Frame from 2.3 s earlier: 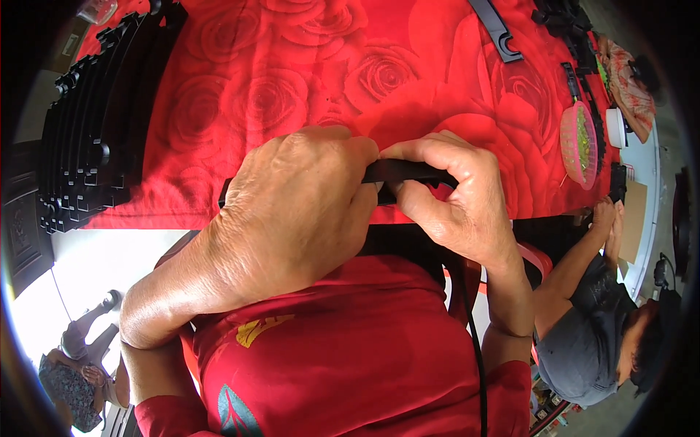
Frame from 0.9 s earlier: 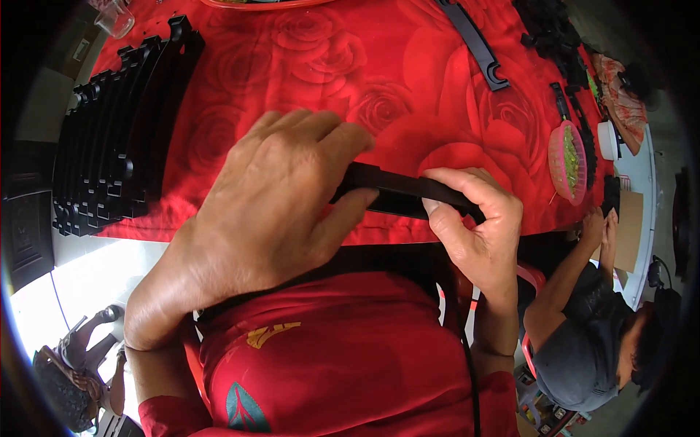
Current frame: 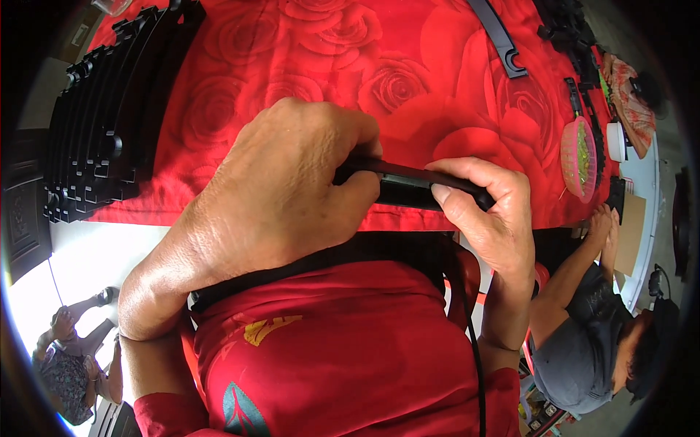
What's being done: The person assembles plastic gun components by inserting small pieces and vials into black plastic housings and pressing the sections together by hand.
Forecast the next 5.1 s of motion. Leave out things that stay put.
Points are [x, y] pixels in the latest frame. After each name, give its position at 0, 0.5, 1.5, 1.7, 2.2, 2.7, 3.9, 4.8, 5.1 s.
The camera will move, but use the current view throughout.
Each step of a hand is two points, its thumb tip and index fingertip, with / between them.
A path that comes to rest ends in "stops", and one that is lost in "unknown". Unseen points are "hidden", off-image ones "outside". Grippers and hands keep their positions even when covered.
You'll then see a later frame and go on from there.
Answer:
long black plastic housing: [366, 178] [369, 183] [371, 185] [370, 181] [367, 180] [367, 181] [374, 166] [397, 148] [397, 154]
left hand: [353, 176]/[354, 169] [344, 180]/[342, 170] [338, 186]/[340, 174] [358, 186]/[348, 166] [353, 186]/[338, 174] [360, 180]/[352, 170] [370, 168]/[368, 157] [384, 152]/[394, 129] [376, 166]/[392, 140]
right hand: [438, 190]/[428, 171] [435, 190]/[422, 171] [430, 190]/[415, 173] [437, 186]/[418, 167] [420, 189]/[405, 164] [415, 190]/[404, 164] [419, 176]/[415, 140] [421, 164]/[430, 139] [428, 159]/[429, 149]

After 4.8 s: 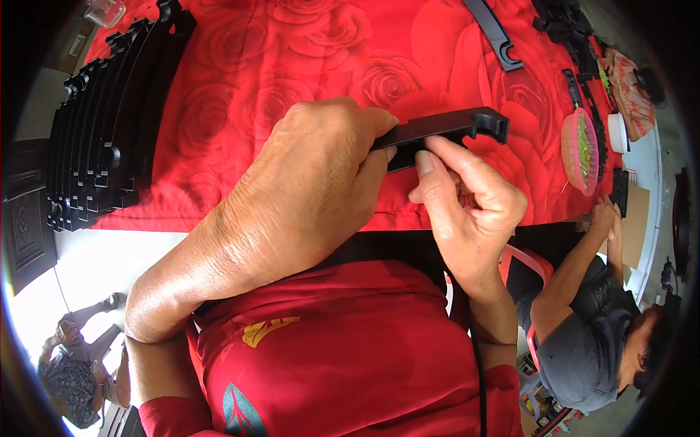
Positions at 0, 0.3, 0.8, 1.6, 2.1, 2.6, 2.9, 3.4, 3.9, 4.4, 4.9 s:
long black plastic housing: [388, 147] [388, 153] [372, 152] [368, 163] [343, 170] [360, 178] [373, 193] [365, 164] [384, 180] [401, 201] [408, 205]
left hand: [374, 152]/[385, 128] [367, 167]/[384, 139] [349, 157]/[362, 131] [354, 163]/[358, 143] [365, 70]/[357, 84] [410, 69]/[391, 102] [426, 94]/[402, 123] [451, 49]/[416, 75] [490, 70]/[442, 96] [519, 101]/[455, 137] [520, 124]/[464, 147]
right hand: [414, 162]/[421, 137] [420, 157]/[421, 146] [426, 161]/[427, 158] [444, 155]/[460, 133] [379, 198]/[386, 189] [390, 197]/[371, 165] [397, 214]/[385, 187] [389, 170]/[377, 141] [404, 194]/[401, 168] [420, 229]/[414, 200] [416, 232]/[417, 203]

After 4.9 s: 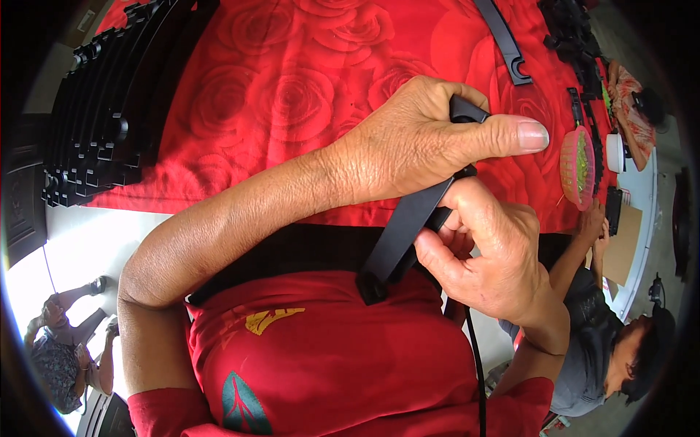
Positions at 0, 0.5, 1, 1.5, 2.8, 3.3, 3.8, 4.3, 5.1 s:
long black plastic housing: [421, 202] [418, 200] [420, 202] [423, 189] [367, 173] [362, 180] [372, 187] stops
left hand: [533, 135]/[477, 152] [530, 137]/[465, 156] [531, 141]/[467, 160] [515, 104]/[465, 140] [326, 171]/[346, 145] [348, 186]/[346, 176] [365, 196]/[367, 183] [365, 204]/[363, 190] [364, 206]/[366, 195]
right hand: [424, 230]/[430, 201] [428, 230]/[426, 194] [424, 232]/[426, 194] [429, 213]/[435, 176] [419, 191]/[432, 187] [392, 199]/[411, 181] [396, 206]/[421, 193] [398, 208]/[419, 193] [407, 207]/[418, 199]

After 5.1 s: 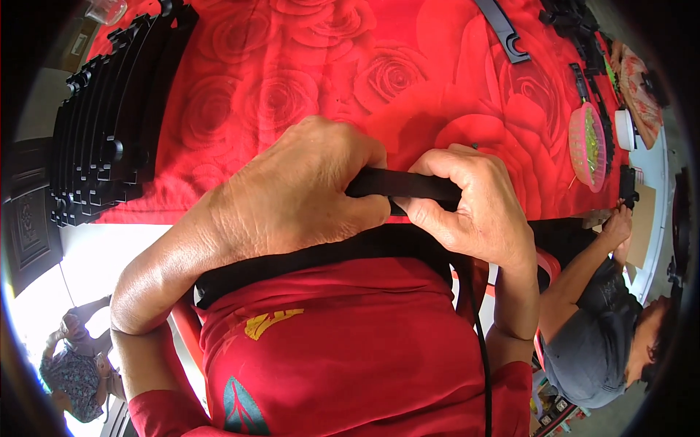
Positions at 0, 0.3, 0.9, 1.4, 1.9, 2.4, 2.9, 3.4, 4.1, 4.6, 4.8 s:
long black plastic housing: [372, 186] [372, 189] [377, 196] [378, 199] [379, 196] [379, 197] [378, 199] [380, 202] [378, 202] [379, 198] [375, 196]
left hand: [359, 204]/[362, 192] [364, 202]/[367, 198] [367, 202]/[369, 197] [367, 211]/[373, 204] [371, 212]/[376, 204] [372, 216]/[376, 209] [372, 219]/[379, 207] [374, 223]/[383, 203] [376, 222]/[382, 201] [373, 215]/[383, 198] [374, 214]/[383, 199]
right hand: [406, 201]/[418, 192] [402, 208]/[422, 199] [405, 210]/[423, 202] [408, 214]/[426, 203] [416, 211]/[419, 197] [416, 214]/[415, 202] [421, 218]/[413, 197] [415, 218]/[414, 196] [417, 216]/[408, 195] [423, 214]/[410, 188] [422, 213]/[409, 187]

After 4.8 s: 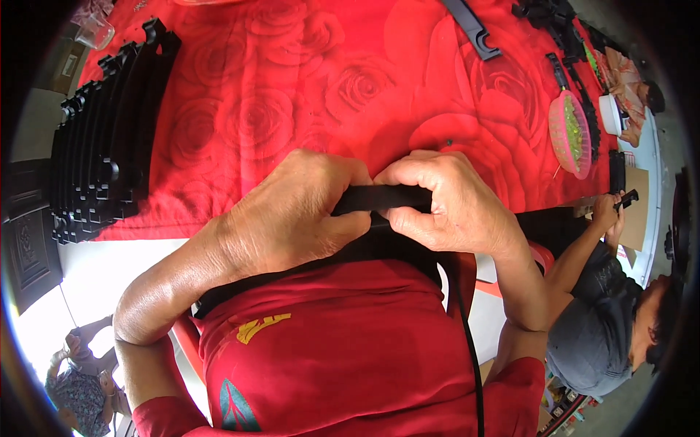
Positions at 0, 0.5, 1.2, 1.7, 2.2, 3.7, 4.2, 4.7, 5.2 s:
long black plastic housing: [353, 201] [344, 195] [345, 171] [338, 177] [331, 152] [346, 132] [345, 133] stops
left hand: [352, 218]/[361, 203] [337, 214]/[344, 199] [317, 182]/[321, 172] [314, 183]/[321, 170] [290, 146]/[307, 134] [340, 153]/[342, 123] [340, 153]/[343, 120] [338, 148]/[339, 116] [340, 153]/[343, 119]
right hand: [401, 215]/[387, 190] [389, 206]/[396, 192] [399, 187]/[385, 166] [397, 193]/[376, 172] [365, 191]/[351, 150] [325, 230]/[358, 113] [322, 228]/[357, 117] stops

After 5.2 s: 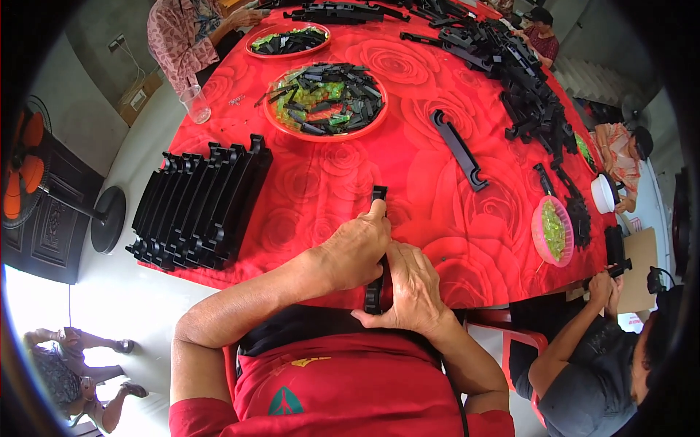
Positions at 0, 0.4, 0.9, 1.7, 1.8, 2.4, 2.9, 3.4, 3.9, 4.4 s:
long black plastic housing: [376, 251] [375, 249] [377, 239] [389, 242] [388, 248] [396, 254] [390, 256] [366, 270] [363, 272] [370, 268]
left hand: [372, 261]/[376, 239] [371, 258]/[376, 240] [374, 249]/[366, 213] [376, 251]/[379, 234] [378, 254]/[382, 239] [383, 258]/[389, 252] [382, 259]/[385, 254] [376, 271]/[376, 270] [367, 273]/[372, 270] [356, 269]/[361, 253]
right hand: [355, 310]/[387, 241] [355, 310]/[386, 239] [361, 300]/[388, 246] [415, 243]/[434, 202] [415, 233]/[432, 195] [412, 249]/[440, 216] [415, 253]/[436, 224] [406, 273]/[400, 263] [403, 273]/[395, 267] [408, 268]/[404, 264]

